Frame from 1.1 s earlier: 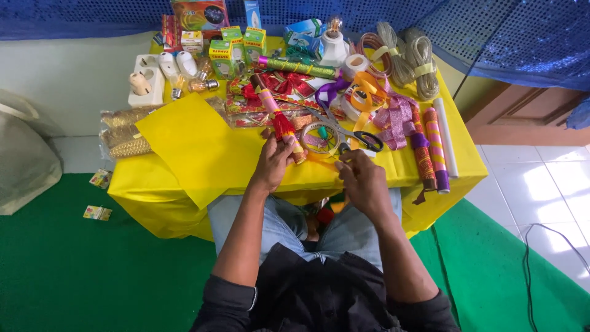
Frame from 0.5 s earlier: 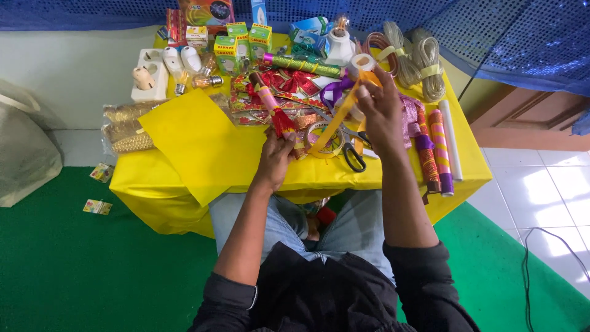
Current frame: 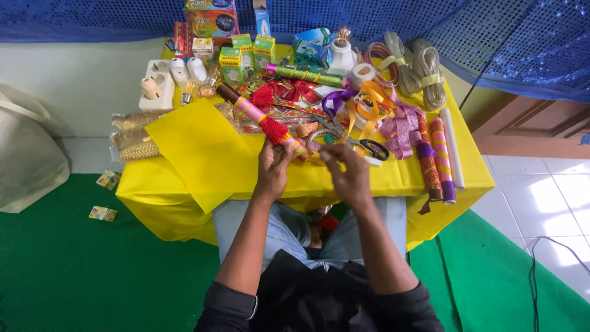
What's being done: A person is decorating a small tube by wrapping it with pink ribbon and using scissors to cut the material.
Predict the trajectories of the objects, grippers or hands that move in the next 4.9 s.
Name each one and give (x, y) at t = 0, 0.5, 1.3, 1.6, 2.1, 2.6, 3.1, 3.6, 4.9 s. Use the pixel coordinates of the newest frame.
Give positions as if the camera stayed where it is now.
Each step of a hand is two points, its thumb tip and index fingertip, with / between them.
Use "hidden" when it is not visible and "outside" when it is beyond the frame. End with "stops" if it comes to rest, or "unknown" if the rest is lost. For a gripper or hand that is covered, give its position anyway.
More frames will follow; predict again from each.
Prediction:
pink decorated tube with red tassel: (265, 123) (269, 123) (280, 119) (281, 117) (283, 118) (338, 110) (447, 136) (416, 142) (412, 144)
plain white tube: (453, 148) (453, 148) (453, 148) (453, 148) (453, 148) (453, 148) (453, 148) (453, 148) (472, 139)
left hand: (289, 145)/(289, 133) (299, 151)/(292, 133) (307, 158)/(299, 130) (309, 158)/(299, 131) (308, 158)/(296, 133) (299, 151)/(301, 131) (307, 157)/(307, 142) stops
right hand: (320, 156)/(319, 150) (308, 161)/(311, 152) (312, 163)/(316, 154) (312, 163)/(315, 154) (308, 165)/(312, 151) (358, 162)/(359, 150) (445, 172)/(452, 170) (413, 167)/(418, 166) (485, 178)/(482, 172)

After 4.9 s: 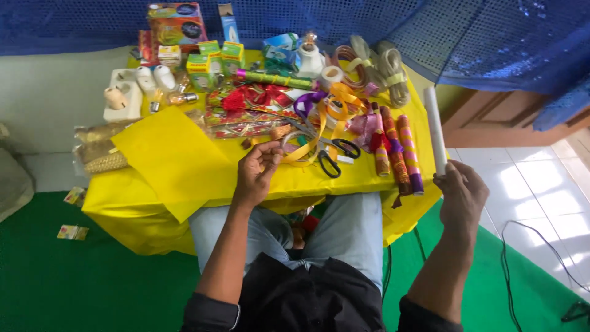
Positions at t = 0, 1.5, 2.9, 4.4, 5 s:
plain white tube: (435, 132) (268, 153) (260, 151) stops
pink glitter ribbon: (363, 126) (367, 119) hidden (306, 117) (299, 129)
left hand: (280, 156)/(281, 145) (272, 151)/(269, 139) (267, 148)/(258, 132) (249, 148)/(258, 135) (259, 150)/(252, 136)
right hand: (449, 167)/(446, 161) (372, 106)/(367, 108) unknown

